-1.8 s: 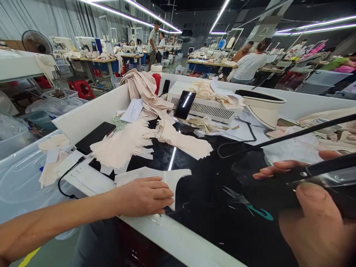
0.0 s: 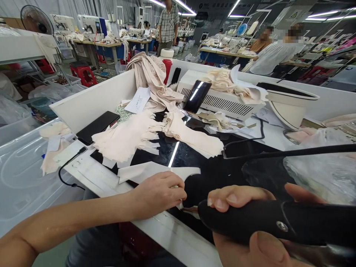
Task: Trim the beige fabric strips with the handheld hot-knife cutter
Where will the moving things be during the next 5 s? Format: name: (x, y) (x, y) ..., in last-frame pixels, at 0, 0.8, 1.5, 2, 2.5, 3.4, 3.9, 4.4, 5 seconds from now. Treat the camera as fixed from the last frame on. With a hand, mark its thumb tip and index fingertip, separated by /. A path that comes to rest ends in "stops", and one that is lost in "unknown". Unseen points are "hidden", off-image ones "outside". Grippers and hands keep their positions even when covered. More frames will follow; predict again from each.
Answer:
beige fabric piece: (161, 174) (162, 175) (161, 175) (160, 174) (161, 174) (169, 182) (162, 209) (154, 206) (154, 204)
black handheld hot-knife cutter: (292, 226) (283, 224) (283, 224) (288, 220) (281, 216) (309, 240) outside (298, 182) (291, 178)
left hand: (182, 196)/(181, 199) (178, 205)/(181, 204) (177, 210)/(179, 201) (177, 210)/(179, 202) (176, 209)/(179, 203) (170, 210)/(174, 203) (180, 205)/(183, 202) (188, 194)/(192, 191) (185, 191)/(192, 189)
right hand: (266, 219)/(288, 185) (263, 222)/(291, 187) (261, 218)/(284, 183) (261, 206)/(292, 180) (250, 199)/(288, 180) (255, 223)/(288, 193) (279, 177)/(314, 167) (247, 169)/(271, 170) (245, 169)/(268, 169)

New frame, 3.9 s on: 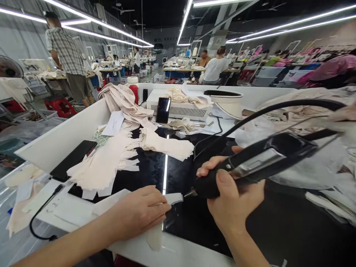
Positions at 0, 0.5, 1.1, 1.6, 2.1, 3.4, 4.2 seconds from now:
beige fabric piece: (151, 226) (145, 227) (145, 224) (144, 223) (144, 224) (145, 229) (152, 228)
black handheld hot-knife cutter: (253, 165) (229, 164) (226, 162) (230, 160) (225, 161) (232, 170) (233, 159)
left hand: (167, 215)/(170, 211) (175, 201)/(178, 198) (171, 200)/(177, 195) (170, 200)/(176, 194) (170, 199)/(174, 194) (166, 204)/(170, 204) (164, 201)/(168, 205)
right hand: (214, 164)/(233, 150) (200, 163)/(213, 159) (199, 164)/(212, 159) (202, 161)/(213, 158) (198, 161)/(210, 159) (200, 169)/(215, 164) (199, 161)/(214, 149)

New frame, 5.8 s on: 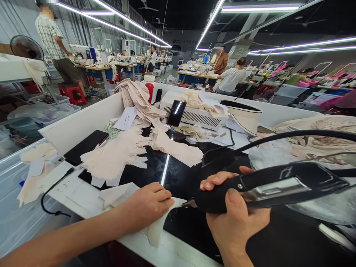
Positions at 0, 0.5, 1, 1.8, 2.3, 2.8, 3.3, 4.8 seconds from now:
beige fabric piece: (151, 226) (151, 226) (152, 225) (147, 191) (148, 192) (150, 191) (149, 190) (152, 193)
black handheld hot-knife cutter: (268, 188) (252, 185) (266, 189) (280, 224) (269, 217) (252, 187) (242, 179) (240, 177)
left hand: (168, 201)/(170, 204) (168, 202)/(171, 203) (167, 203)/(172, 203) (152, 206)/(162, 208) (174, 263)/(176, 214) outside/(176, 214) outside/(176, 216) outside/(178, 222)
right hand: (223, 180)/(238, 169) (214, 179)/(230, 168) (222, 180)/(240, 170) (227, 204)/(246, 190) (225, 200)/(246, 187) (208, 179)/(229, 170) (203, 173)/(222, 165) (202, 169)/(223, 161)

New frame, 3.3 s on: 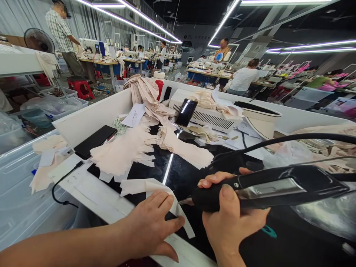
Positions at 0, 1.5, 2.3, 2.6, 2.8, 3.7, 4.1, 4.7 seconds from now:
beige fabric piece: (156, 189) (159, 193) (167, 198) (169, 198) (168, 197) (157, 198) (157, 196) (159, 195)
black handheld hot-knife cutter: (267, 190) (266, 187) (288, 216) (298, 230) (295, 229) (291, 229) (290, 229) (276, 208)
left hand: outside/(183, 218) outside/(185, 224) (156, 205)/(160, 206) (161, 214)/(163, 207) (161, 215)/(163, 208) (177, 225)/(177, 225) (174, 220)/(179, 218) (172, 221)/(179, 218)
right hand: (220, 179)/(242, 172) (219, 174)/(243, 167) (244, 197)/(264, 184) (250, 213)/(268, 195) (244, 210)/(264, 194) (242, 212)/(261, 195) (240, 210)/(260, 194) (234, 193)/(256, 181)

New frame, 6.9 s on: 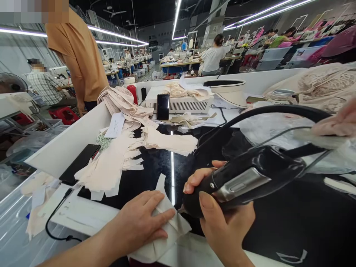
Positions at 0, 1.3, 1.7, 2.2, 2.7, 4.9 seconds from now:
black handheld hot-knife cutter: (242, 181) (221, 168) (222, 168) (225, 166) (212, 159) hidden
left hand: (168, 235)/(173, 211) (168, 213)/(167, 203) (160, 202)/(166, 198) (158, 205)/(164, 200) (160, 206)/(165, 200) unknown
right hand: (197, 183)/(214, 168) (184, 170)/(202, 156) (184, 170)/(203, 155) (186, 169)/(203, 155) (179, 162)/(195, 151) unknown

